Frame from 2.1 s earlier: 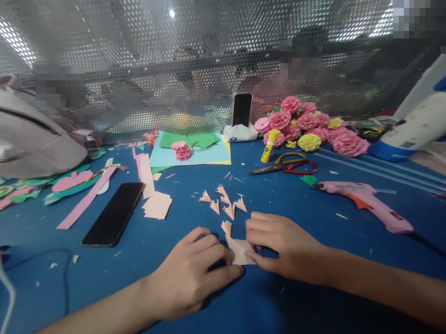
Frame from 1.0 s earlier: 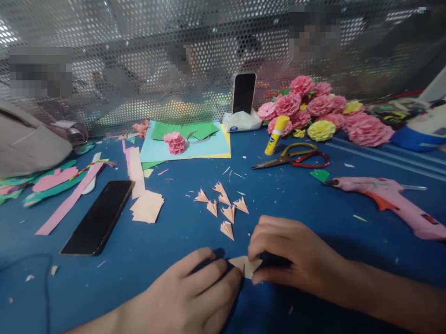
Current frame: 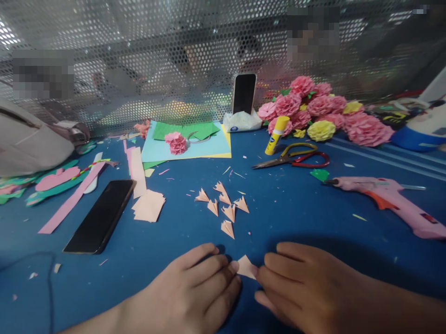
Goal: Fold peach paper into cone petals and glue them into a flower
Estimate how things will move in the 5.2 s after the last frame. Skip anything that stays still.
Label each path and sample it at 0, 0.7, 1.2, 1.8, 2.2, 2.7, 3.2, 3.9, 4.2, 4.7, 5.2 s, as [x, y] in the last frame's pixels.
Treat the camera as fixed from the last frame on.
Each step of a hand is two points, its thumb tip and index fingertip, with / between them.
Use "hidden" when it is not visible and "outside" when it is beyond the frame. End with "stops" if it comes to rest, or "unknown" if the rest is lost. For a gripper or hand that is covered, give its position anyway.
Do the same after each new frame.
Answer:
peach folding paper piece: [245, 267] [249, 269] [255, 274] [253, 269] [254, 269] [254, 267] [254, 267] [255, 268] [248, 259] stops
left hand: [234, 298]/[244, 281] [253, 322]/[263, 312] [243, 293]/[252, 277] [242, 287]/[249, 273] [237, 286]/[247, 270] [238, 285]/[250, 273] [240, 286]/[250, 272] [239, 294]/[250, 274] [237, 295]/[254, 274] [235, 295]/[254, 271] [235, 294]/[254, 271]
right hand: [262, 294]/[264, 294] [255, 267]/[255, 269] [253, 269]/[252, 271] [261, 263]/[256, 267] [261, 263]/[258, 265] [262, 265]/[259, 267] [266, 267]/[253, 267] [265, 295]/[258, 268] [263, 267]/[262, 267] [259, 261]/[257, 263] [244, 260]/[249, 257]

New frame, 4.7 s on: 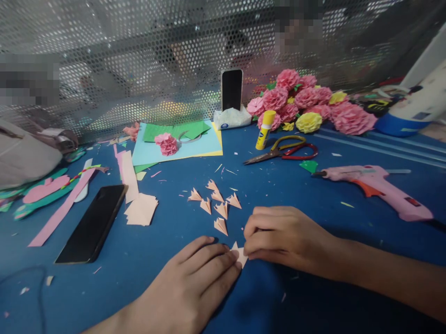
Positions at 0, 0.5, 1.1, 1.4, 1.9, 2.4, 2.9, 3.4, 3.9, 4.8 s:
left hand: [227, 290]/[246, 266] [227, 290]/[246, 265] [228, 288]/[247, 266] [231, 291]/[248, 266] [233, 299]/[248, 273] [237, 294]/[252, 278] [237, 307]/[253, 286] [205, 272]/[234, 265] [225, 263]/[226, 249] [239, 246]/[234, 250]
right hand: [250, 255]/[250, 257] [235, 256]/[241, 252] [238, 249]/[242, 252] [242, 247]/[242, 246] [243, 244]/[238, 244] [255, 254]/[245, 252] [245, 245]/[241, 244] [248, 250]/[251, 252] [250, 251]/[252, 257] [243, 260]/[243, 246]

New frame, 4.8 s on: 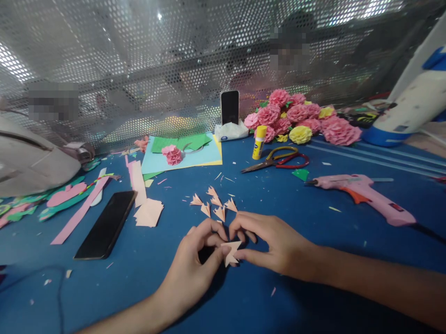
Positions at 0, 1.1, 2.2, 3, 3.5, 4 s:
peach folding paper piece: [231, 252] [232, 247] [234, 247] [233, 256] [232, 247] [239, 274]
left hand: [232, 241]/[228, 245] [234, 243]/[247, 259] [235, 243]/[249, 264] [243, 250]/[248, 281] [233, 243]/[235, 266] [235, 272]/[232, 280]
right hand: [235, 254]/[237, 243] [236, 243]/[241, 245] [236, 242]/[240, 244] [232, 248]/[245, 264] [234, 246]/[248, 261] [242, 228]/[239, 242]

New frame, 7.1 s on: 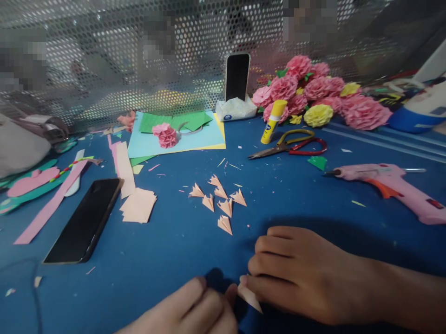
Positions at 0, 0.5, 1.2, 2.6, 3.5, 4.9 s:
peach folding paper piece: [249, 296] [255, 292] [257, 282] [254, 283] [252, 283] [252, 280]
left hand: [236, 315]/[231, 294] outside/[246, 298] [251, 322]/[259, 298] [247, 305]/[260, 294] [246, 317]/[261, 304] [244, 300]/[257, 296]
right hand: [259, 289]/[253, 286] [262, 276]/[255, 279] [266, 265]/[254, 274] [264, 283]/[264, 287] [245, 282]/[250, 276] [253, 272]/[257, 271]

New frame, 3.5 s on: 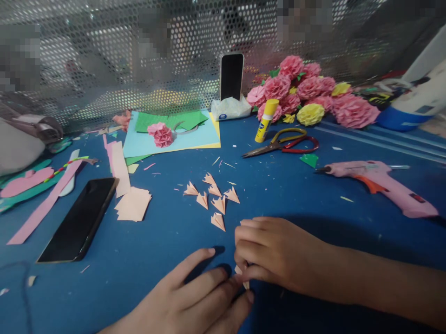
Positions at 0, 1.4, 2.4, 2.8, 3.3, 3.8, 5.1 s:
peach folding paper piece: [242, 276] [243, 274] [242, 271] [244, 273] [239, 250] [238, 246] [236, 245]
left hand: [235, 308]/[251, 296] [234, 292]/[248, 289] unknown
right hand: [236, 275]/[242, 270] [244, 266]/[248, 265] [264, 278]/[254, 276] [257, 260]/[248, 263] [244, 241]/[240, 241] [234, 239]/[239, 241] [240, 239]/[243, 242]

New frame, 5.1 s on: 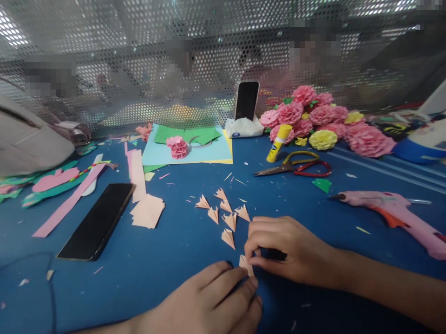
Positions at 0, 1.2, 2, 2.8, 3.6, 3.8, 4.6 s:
left hand: [253, 317]/[262, 300] [252, 307]/[263, 299] [252, 312]/[265, 299] [255, 323]/[278, 308] stops
right hand: [250, 260]/[252, 263] [257, 256]/[278, 272] [256, 257]/[276, 270] [242, 262]/[245, 263] [246, 266]/[241, 261] [246, 263]/[243, 263] [272, 264]/[250, 270]

